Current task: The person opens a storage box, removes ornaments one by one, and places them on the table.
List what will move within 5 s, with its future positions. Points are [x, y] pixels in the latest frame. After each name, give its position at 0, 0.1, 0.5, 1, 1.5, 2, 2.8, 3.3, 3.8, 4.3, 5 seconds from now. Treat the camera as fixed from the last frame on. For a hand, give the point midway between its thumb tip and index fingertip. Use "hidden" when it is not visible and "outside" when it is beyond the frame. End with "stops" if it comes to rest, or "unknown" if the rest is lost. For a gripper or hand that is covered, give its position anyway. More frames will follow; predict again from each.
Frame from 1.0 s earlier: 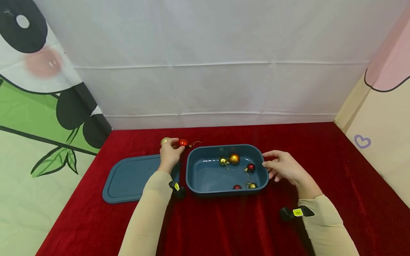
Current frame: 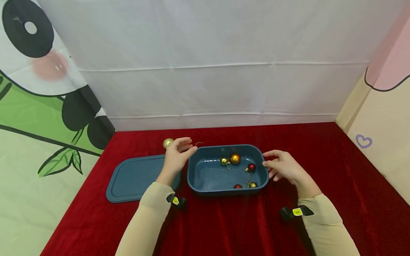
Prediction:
small matte dark red ball ornament: [238, 187] [238, 187] [238, 187] [238, 187] [238, 187] hidden hidden [238, 184] [232, 174] [222, 164] [201, 149]
left hand: [188, 143] [192, 145] [206, 152] [221, 162] [232, 170] [236, 180] [235, 182] [234, 179] [227, 169] [216, 160] [195, 148]

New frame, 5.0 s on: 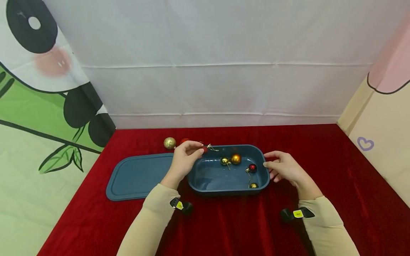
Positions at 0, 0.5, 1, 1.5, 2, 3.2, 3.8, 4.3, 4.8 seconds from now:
small matte dark red ball ornament: [204, 149] [188, 143] [174, 142] [163, 142] [156, 144] [156, 148] hidden hidden hidden
left hand: [197, 148] [182, 142] [168, 140] [157, 140] [151, 143] [152, 147] [152, 145] [160, 141] [170, 141]

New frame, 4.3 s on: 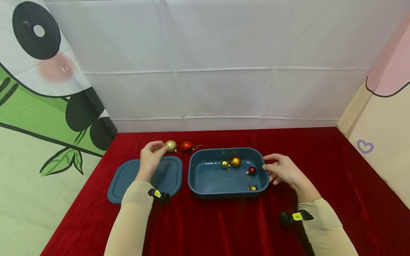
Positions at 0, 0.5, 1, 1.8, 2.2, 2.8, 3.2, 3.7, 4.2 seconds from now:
left hand: [160, 144] [170, 143] [181, 145] [199, 148] [208, 150] [216, 154] [218, 154] [220, 159] [223, 164]

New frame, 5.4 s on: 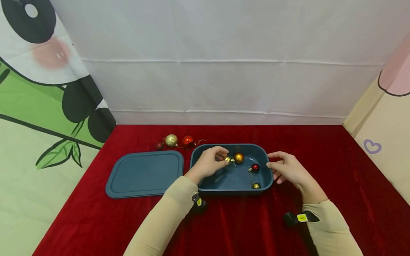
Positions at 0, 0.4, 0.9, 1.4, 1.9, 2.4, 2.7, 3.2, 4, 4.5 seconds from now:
small shiny gold ball ornament: [227, 160] [226, 156] [224, 150] [221, 147] [213, 143] [202, 138] [192, 135] [186, 138] [184, 146] [183, 147]
left hand: [223, 157] [221, 153] [218, 148] [215, 144] [207, 141] [194, 136] [185, 133] [179, 137] [177, 144] [177, 145]

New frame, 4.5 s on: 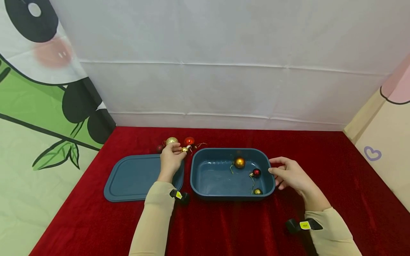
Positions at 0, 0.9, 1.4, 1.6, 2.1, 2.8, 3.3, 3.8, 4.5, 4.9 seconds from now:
left hand: [178, 148] [179, 141] [187, 139] [190, 140] [195, 141] [209, 149] [224, 157] [238, 162] [251, 174] [255, 180]

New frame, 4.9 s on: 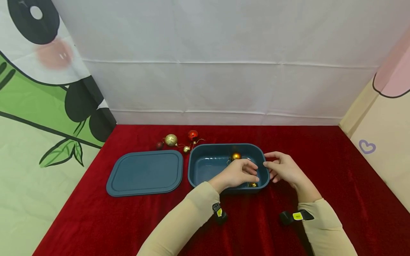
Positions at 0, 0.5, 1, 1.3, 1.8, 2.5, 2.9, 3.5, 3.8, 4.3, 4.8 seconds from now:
small shiny gold ball ornament: [254, 185] [253, 185] [253, 185] [253, 185] [254, 182] [245, 171] [239, 165] [227, 157] [222, 154] [212, 150] [201, 146]
left hand: [252, 174] [251, 180] [249, 181] [250, 181] [249, 176] [240, 166] [233, 160] [220, 153] [215, 151] [205, 148] [194, 145]

